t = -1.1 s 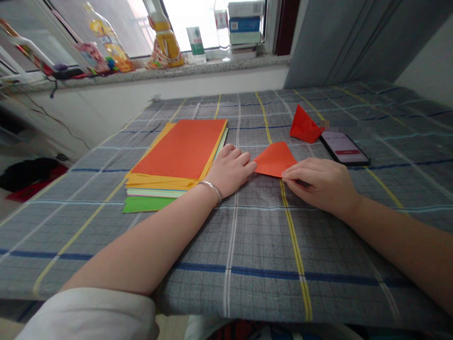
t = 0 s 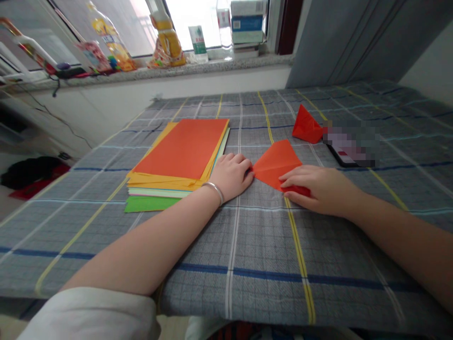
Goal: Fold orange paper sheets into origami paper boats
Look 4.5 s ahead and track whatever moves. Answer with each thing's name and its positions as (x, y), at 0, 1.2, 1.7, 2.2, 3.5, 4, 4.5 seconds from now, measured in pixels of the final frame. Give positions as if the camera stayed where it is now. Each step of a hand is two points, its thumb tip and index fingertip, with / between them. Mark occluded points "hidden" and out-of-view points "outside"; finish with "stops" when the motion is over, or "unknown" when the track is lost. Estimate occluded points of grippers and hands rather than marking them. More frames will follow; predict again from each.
partly folded orange paper sheet: (280, 168) (280, 193) (276, 192) (280, 178) stops
left hand: (253, 173)/(249, 171) (257, 160)/(251, 172) (260, 169)/(254, 153) (250, 177)/(263, 170) (263, 196)/(261, 176) (261, 192)/(263, 180) (275, 199)/(277, 179)
right hand: (285, 193)/(282, 190) (290, 170)/(283, 153) (296, 167)/(295, 174) (308, 170)/(304, 169) (293, 195)/(282, 182) (301, 190)/(295, 190) (302, 189)/(291, 187)

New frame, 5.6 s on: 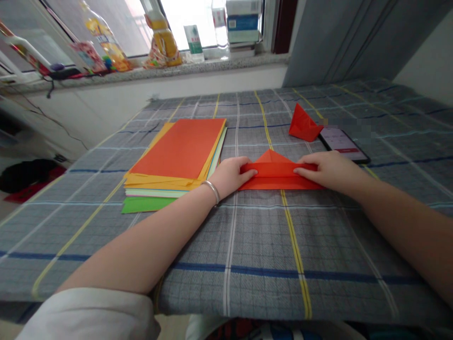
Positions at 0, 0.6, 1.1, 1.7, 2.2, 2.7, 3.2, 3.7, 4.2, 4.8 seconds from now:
left hand: (255, 172)/(249, 175) (253, 170)/(251, 171) (251, 170)/(258, 160) (270, 196)/(281, 177) stops
right hand: (295, 170)/(294, 170) (294, 166)/(296, 167) (293, 167)/(299, 169) (297, 164)/(301, 166) (310, 157)/(309, 157) unknown

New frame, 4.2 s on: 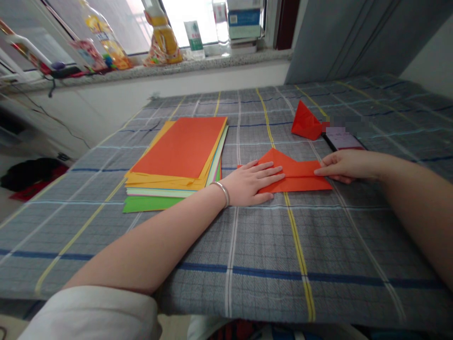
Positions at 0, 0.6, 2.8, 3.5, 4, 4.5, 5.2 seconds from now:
left hand: (273, 196)/(284, 177) (273, 197)/(282, 176) (271, 196)/(280, 177) (269, 195)/(274, 179) (248, 190)/(246, 186) (238, 179)/(229, 185) (269, 186)/(275, 178)
right hand: (308, 172)/(332, 175) (297, 177)/(290, 178) (329, 168)/(339, 175) (292, 182)/(290, 187) unknown

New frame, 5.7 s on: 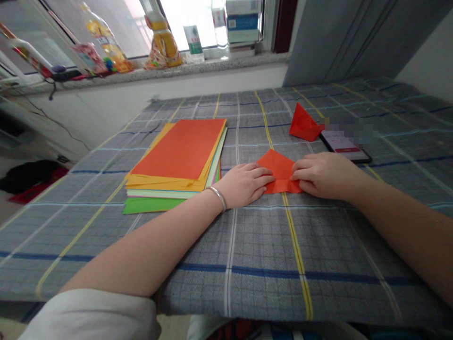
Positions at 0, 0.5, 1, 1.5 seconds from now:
left hand: (267, 189)/(274, 179) (267, 189)/(278, 179) (268, 189)/(278, 179) (255, 187)/(264, 182)
right hand: (298, 179)/(298, 183) (317, 175)/(317, 183) (305, 168)/(294, 168) (293, 181)/(281, 182)

